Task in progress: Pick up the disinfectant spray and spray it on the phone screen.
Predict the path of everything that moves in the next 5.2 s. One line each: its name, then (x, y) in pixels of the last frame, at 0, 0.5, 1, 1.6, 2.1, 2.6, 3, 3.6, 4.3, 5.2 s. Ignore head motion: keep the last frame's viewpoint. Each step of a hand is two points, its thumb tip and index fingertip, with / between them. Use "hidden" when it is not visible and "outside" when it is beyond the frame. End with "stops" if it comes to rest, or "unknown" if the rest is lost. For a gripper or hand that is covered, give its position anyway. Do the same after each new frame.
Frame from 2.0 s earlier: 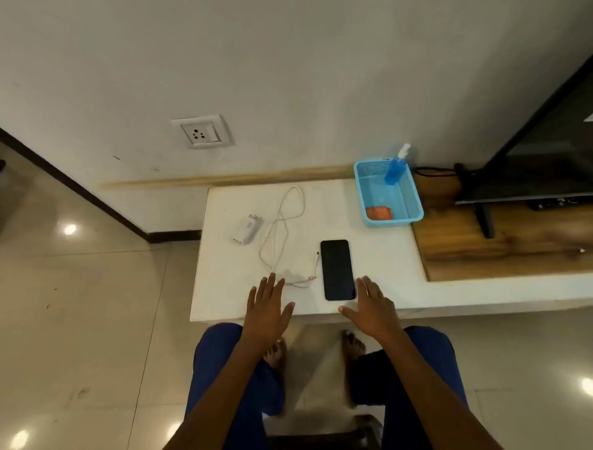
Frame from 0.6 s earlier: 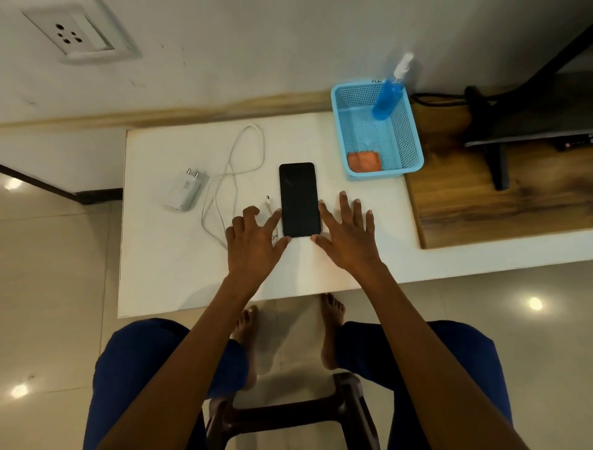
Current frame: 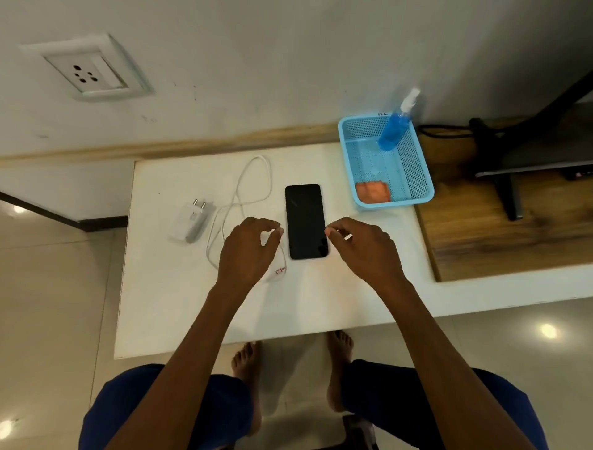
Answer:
blue spray bottle: (396, 127) (396, 127) (395, 126) (335, 220) (315, 220) (315, 220) (311, 218) (328, 214) (332, 219) (359, 240)
clear bottle cap: (412, 96) (412, 96) (412, 95) (326, 172) (291, 203) (294, 203) (288, 205) (252, 174) hidden hidden
left hand: (278, 228)/(278, 225) (295, 200)/(294, 189) (280, 194)/(279, 182) (268, 189)/(274, 180) (284, 192)/(291, 192) (287, 200)/(291, 199) (286, 201)/(282, 200) (254, 176)/(261, 171) (258, 226)/(257, 214) (321, 238)/(283, 207)
right hand: (331, 229)/(332, 227) (393, 142)/(408, 135) (392, 113)/(407, 114) (329, 187)/(329, 184) (297, 213)/(301, 207) (297, 211)/(301, 204) (293, 211)/(297, 199) (305, 211)/(316, 179) (312, 216)/(318, 178) (336, 234)/(341, 200)

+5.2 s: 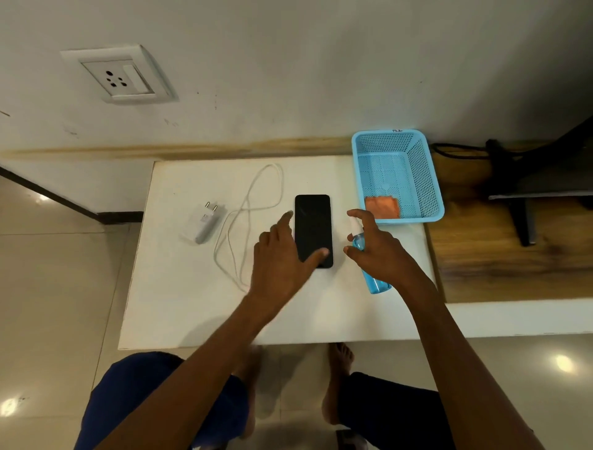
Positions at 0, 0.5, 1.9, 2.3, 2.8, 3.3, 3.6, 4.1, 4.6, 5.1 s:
blue spray bottle: (365, 255) (374, 256) (382, 310) (377, 295) (374, 297) (380, 288) (375, 287) (379, 286) (391, 281) (384, 283)
black smartphone: (313, 231) (316, 232) (339, 271) (341, 261) stops
left hand: (327, 250)/(291, 217) (339, 263)/(292, 217) (317, 301)/(322, 241) (312, 281)/(305, 239) (317, 284)/(307, 241) stops
right hand: (342, 248)/(349, 214) (353, 252)/(353, 219) (360, 291)/(380, 259) (360, 277)/(382, 251) (361, 285)/(374, 258) (366, 278)/(380, 254) (363, 276)/(375, 254) (367, 274)/(381, 254) (381, 268)/(396, 249) (370, 274)/(385, 249)

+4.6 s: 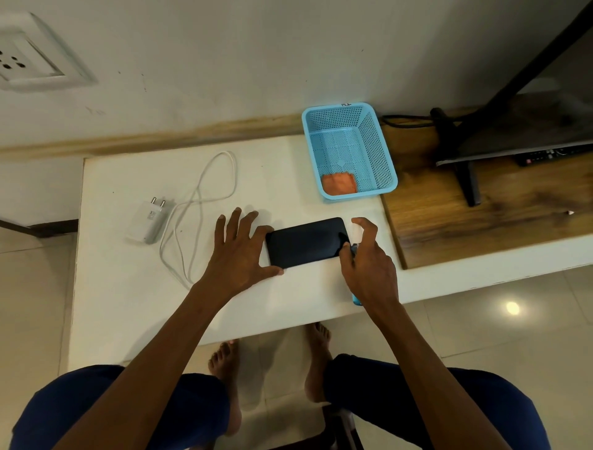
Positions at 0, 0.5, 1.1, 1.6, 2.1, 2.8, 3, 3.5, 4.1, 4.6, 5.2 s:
blue spray bottle: (355, 254) (349, 258) (332, 265) (338, 260) (375, 237) (367, 227) (364, 228) (343, 225) (281, 224) (268, 224) (277, 225)
clear bottle cap: hidden hidden hidden hidden hidden hidden hidden hidden (227, 195) (241, 200) (258, 204)
left hand: (282, 268)/(267, 227) (283, 268)/(268, 226) (283, 268)/(267, 226) (282, 268)/(267, 226) (286, 258)/(270, 217) (236, 233)/(228, 219) (234, 228)/(227, 220) (224, 225)/(220, 217) (228, 195)/(230, 189) (241, 201)/(241, 190) (251, 198)/(255, 196)
right hand: (344, 244)/(356, 223) (334, 251)/(346, 224) (318, 259)/(326, 232) (324, 253)/(336, 226) (354, 234)/(375, 196) (344, 229)/(364, 201) (341, 232)/(361, 204) (323, 233)/(341, 202) (279, 234)/(291, 199) stops

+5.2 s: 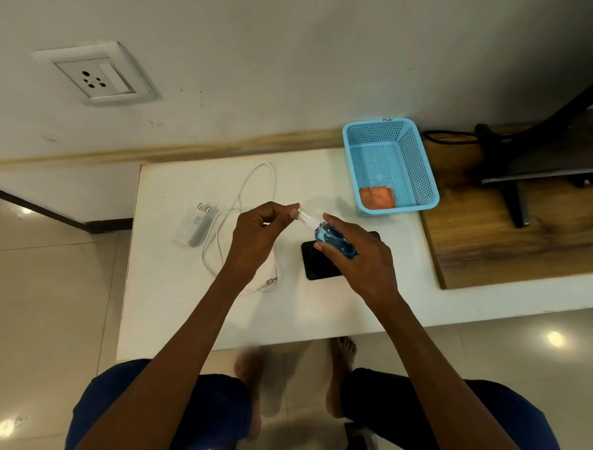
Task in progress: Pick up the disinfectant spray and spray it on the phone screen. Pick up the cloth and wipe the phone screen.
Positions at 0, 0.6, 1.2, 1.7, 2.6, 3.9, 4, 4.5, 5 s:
blue spray bottle: (333, 238) (357, 247) (424, 217) (433, 219) stops
clear bottle cap: (302, 215) (332, 210) (441, 179) (453, 204) stops
orange cloth: (377, 198) (377, 198) (377, 198) (377, 198) (377, 198) (354, 215) (352, 244) (375, 239) (356, 261)
left hand: (295, 208)/(299, 207) (326, 204)/(328, 207) (347, 214)/(352, 207) (347, 217)/(352, 213) (320, 207)/(320, 188) (321, 207)/(330, 197) (332, 227)/(340, 216) (317, 280)/(305, 226) (313, 284)/(302, 234)
right hand: (321, 243)/(328, 213) (350, 232)/(347, 221) (418, 212)/(434, 196) (425, 222)/(444, 205) (379, 169)/(367, 164) (360, 213)/(366, 208) (357, 240)/(361, 236) (380, 245)/(379, 232) (341, 301)/(357, 258)

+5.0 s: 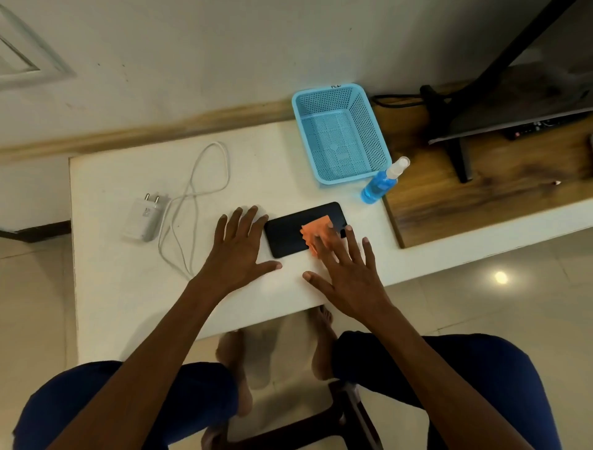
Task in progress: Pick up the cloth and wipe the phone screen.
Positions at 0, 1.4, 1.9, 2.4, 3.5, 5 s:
orange cloth: (317, 234) (315, 207) (304, 217) (332, 237) (319, 230) (329, 207)
right hand: (307, 274)/(318, 231) (296, 241)/(314, 201) (285, 255)/(300, 214) (311, 275)/(329, 233) (304, 265)/(319, 226) (309, 233)/(330, 199)

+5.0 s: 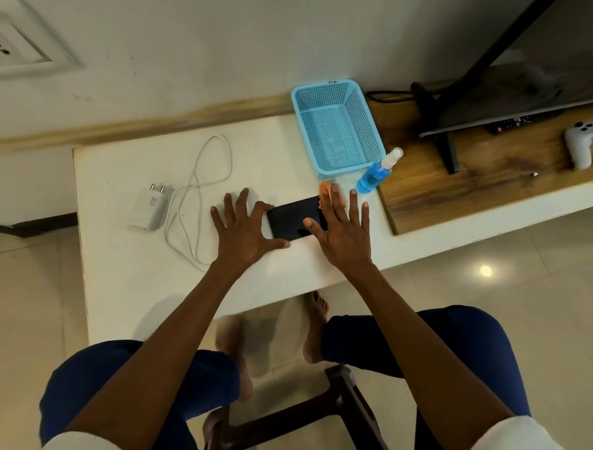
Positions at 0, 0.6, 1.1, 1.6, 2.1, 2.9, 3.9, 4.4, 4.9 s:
orange cloth: (328, 195) (288, 224) (301, 223) (279, 218) (317, 211) (319, 197) (311, 197) (340, 217) (323, 230)
left hand: (288, 242)/(266, 205) (286, 238)/(265, 205) (287, 240)/(268, 204) (287, 240)/(267, 203) (286, 241)/(268, 204) (287, 241)/(268, 205) (288, 241)/(268, 204) (287, 242)/(266, 206) (290, 248)/(250, 224)
right hand: (310, 219)/(329, 188) (281, 264)/(282, 226) (299, 264)/(297, 223) (278, 258)/(274, 219) (311, 243)/(316, 205) (305, 229)/(315, 193) (303, 229)/(309, 193) (330, 246)/(338, 212) (320, 260)/(321, 222)

